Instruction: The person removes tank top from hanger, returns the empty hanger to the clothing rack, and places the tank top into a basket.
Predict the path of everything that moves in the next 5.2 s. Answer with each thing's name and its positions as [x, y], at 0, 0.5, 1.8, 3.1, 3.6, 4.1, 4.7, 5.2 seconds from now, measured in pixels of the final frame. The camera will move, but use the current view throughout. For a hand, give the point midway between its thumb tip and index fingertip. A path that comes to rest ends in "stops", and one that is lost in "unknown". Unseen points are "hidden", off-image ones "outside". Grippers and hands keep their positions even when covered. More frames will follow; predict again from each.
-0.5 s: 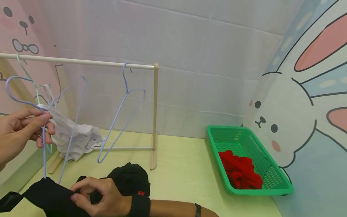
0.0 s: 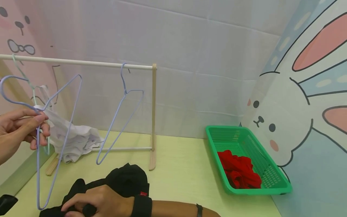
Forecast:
black tank top: [111, 183] [96, 196] [94, 195] [100, 197] [104, 195] [110, 193] [124, 191] [136, 185]
blue wire hanger: [44, 116] [49, 117] [51, 118] [61, 121] [63, 122] [63, 121] [62, 120] [65, 118]
left hand: [44, 120] [48, 121] [51, 122] [61, 125] [64, 126] [64, 125] [64, 123] [66, 122]
right hand: [68, 212] [90, 206] [92, 199] [98, 201] [105, 196] [114, 191] [128, 183] [140, 175]

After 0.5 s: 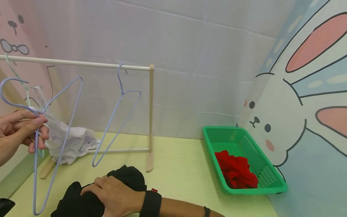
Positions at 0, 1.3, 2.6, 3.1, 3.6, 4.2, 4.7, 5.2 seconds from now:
black tank top: [92, 199] [90, 197] [96, 200] [101, 198] [107, 195] [121, 193] [133, 186] [144, 175]
blue wire hanger: [43, 118] [46, 120] [57, 123] [58, 124] [58, 123] [57, 121] [60, 120] [66, 115]
left hand: [43, 122] [45, 123] [57, 126] [59, 127] [59, 126] [59, 125] [61, 123] [66, 118]
right hand: [86, 209] [88, 202] [94, 204] [102, 199] [110, 194] [125, 185] [138, 177] [149, 167]

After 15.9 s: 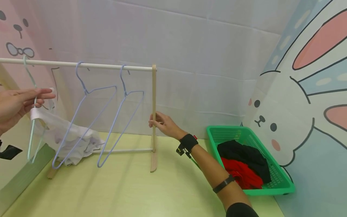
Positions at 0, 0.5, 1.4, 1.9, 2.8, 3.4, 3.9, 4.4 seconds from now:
mint green hanger: [36, 98] [32, 95] [23, 93] [15, 88] [13, 102] [11, 118] [8, 137] [6, 147]
white tank top: [69, 137] [67, 137] [60, 135] [53, 136] [49, 147] [48, 158] [50, 171] [52, 177]
left hand: [44, 91] [40, 90] [30, 85] [23, 83] [19, 99] [16, 117] [12, 135] [9, 148]

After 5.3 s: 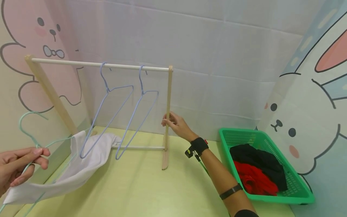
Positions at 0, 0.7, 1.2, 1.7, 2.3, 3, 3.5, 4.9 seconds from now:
mint green hanger: [41, 152] [39, 161] [36, 163] [38, 162] [41, 163] [45, 162] [46, 162] [45, 168]
left hand: [42, 154] [40, 163] [37, 165] [38, 164] [43, 163] [46, 163] [46, 165] [43, 172]
right hand: [163, 121] [164, 118] [163, 130] [124, 151] [93, 144] [77, 149] [74, 152] [89, 150]

